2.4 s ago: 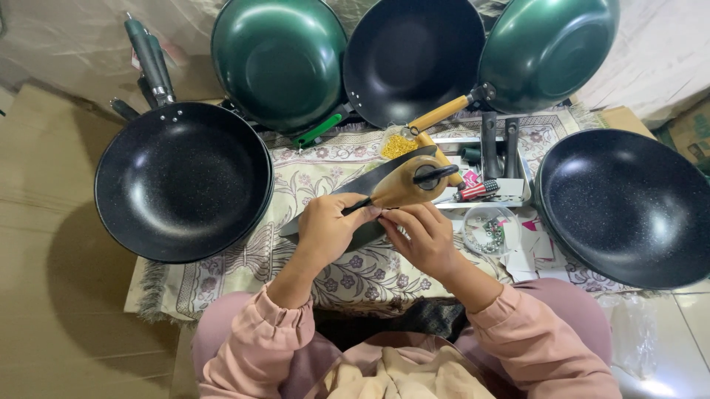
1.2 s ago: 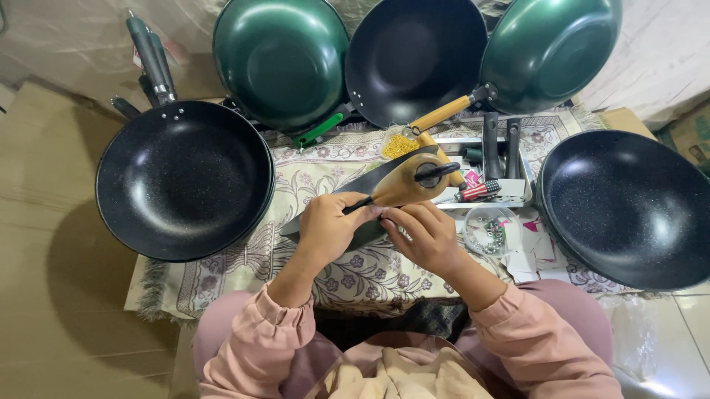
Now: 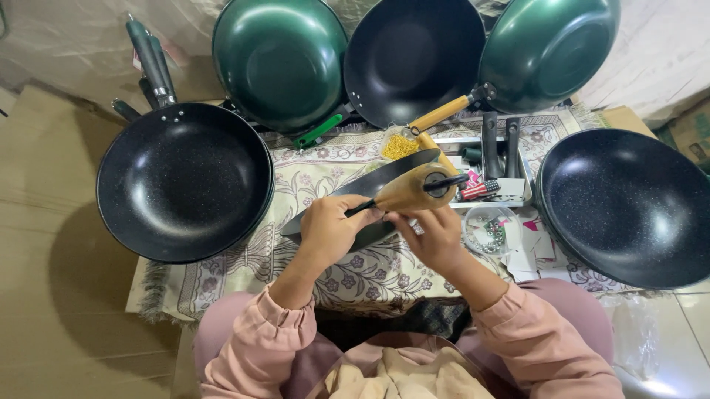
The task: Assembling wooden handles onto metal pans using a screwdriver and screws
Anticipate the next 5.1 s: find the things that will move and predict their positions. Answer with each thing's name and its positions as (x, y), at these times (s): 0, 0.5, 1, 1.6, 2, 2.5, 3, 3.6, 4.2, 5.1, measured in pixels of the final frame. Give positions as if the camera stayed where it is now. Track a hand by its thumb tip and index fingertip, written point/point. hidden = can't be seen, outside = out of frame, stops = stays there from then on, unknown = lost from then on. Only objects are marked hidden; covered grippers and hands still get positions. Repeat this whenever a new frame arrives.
left hand: (376, 211)/(376, 210) (383, 223)/(383, 218) (378, 235)/(382, 207) (382, 216)/(379, 213) (364, 191)/(363, 202) stops
right hand: (395, 212)/(399, 209) (396, 210)/(405, 196) (397, 202)/(407, 197) (407, 196)/(405, 194) (478, 175)/(480, 171) (487, 228)/(485, 224) (487, 222)/(487, 226) (485, 223)/(486, 228) (482, 222)/(482, 225) (487, 220)/(489, 219)

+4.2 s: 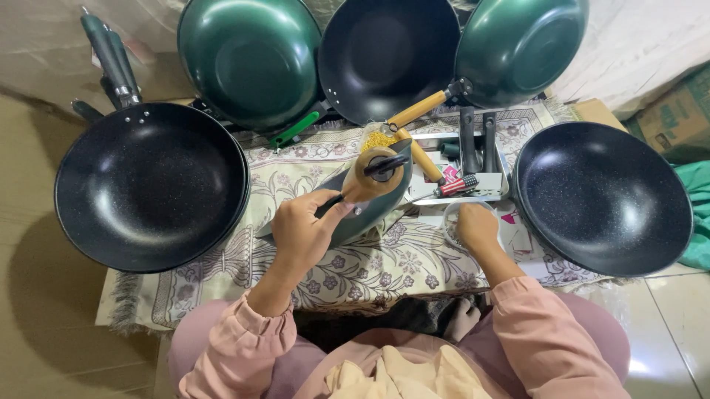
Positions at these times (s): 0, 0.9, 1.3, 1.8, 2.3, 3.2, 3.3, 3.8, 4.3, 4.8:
green pan with wooden handle: (359, 202) (356, 200) (352, 198) (344, 197) stops
small silver screw: hidden (466, 212) (441, 176) (398, 144) hidden hidden hidden hidden hidden hidden
left hand: (347, 194)/(343, 207) (348, 194)/(346, 207) (349, 198)/(347, 205) (353, 207)/(351, 207) (354, 207)/(351, 211) (348, 202)/(350, 208) (350, 201)/(351, 208) (348, 199)/(348, 210) (360, 200)/(343, 218) (362, 204)/(349, 215)
right hand: (463, 218)/(464, 221) (468, 216)/(470, 215) (446, 181)/(443, 171) (404, 151)/(404, 140) (374, 188)/(364, 186) (369, 195)/(354, 193) (369, 195)/(352, 193) (364, 173)/(343, 175) (369, 204)/(339, 175) (390, 186)/(370, 159)

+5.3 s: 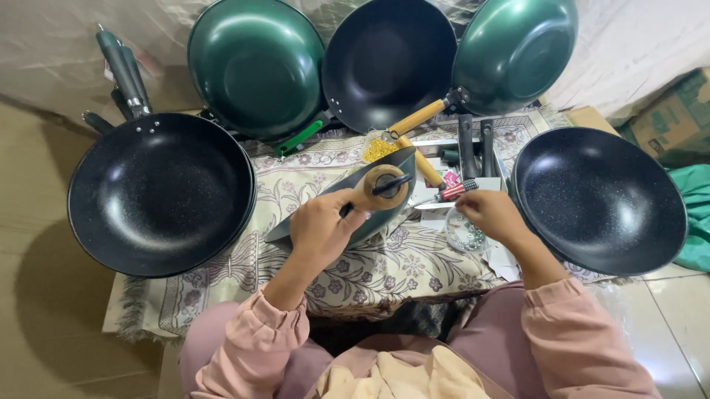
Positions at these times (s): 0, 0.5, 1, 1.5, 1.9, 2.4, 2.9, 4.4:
right hand: (462, 211)/(460, 208) (474, 229)/(474, 229) (471, 230)/(471, 229) (445, 207)/(452, 200) (379, 208)/(389, 200) (376, 213)/(387, 201) (376, 212)/(388, 206) (386, 209)/(390, 217)

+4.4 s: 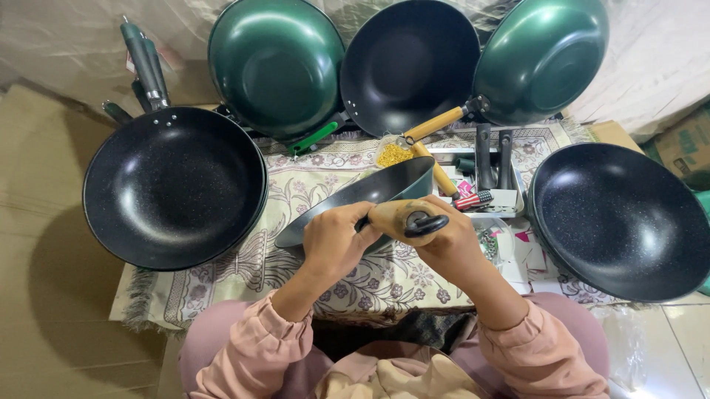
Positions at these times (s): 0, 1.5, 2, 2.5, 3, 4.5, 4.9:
right hand: (402, 218)/(407, 226) (399, 214)/(409, 215) (400, 217)/(408, 223) (399, 218)/(409, 222) (398, 222)/(410, 221) (386, 216)/(402, 223) (389, 231)/(392, 229)

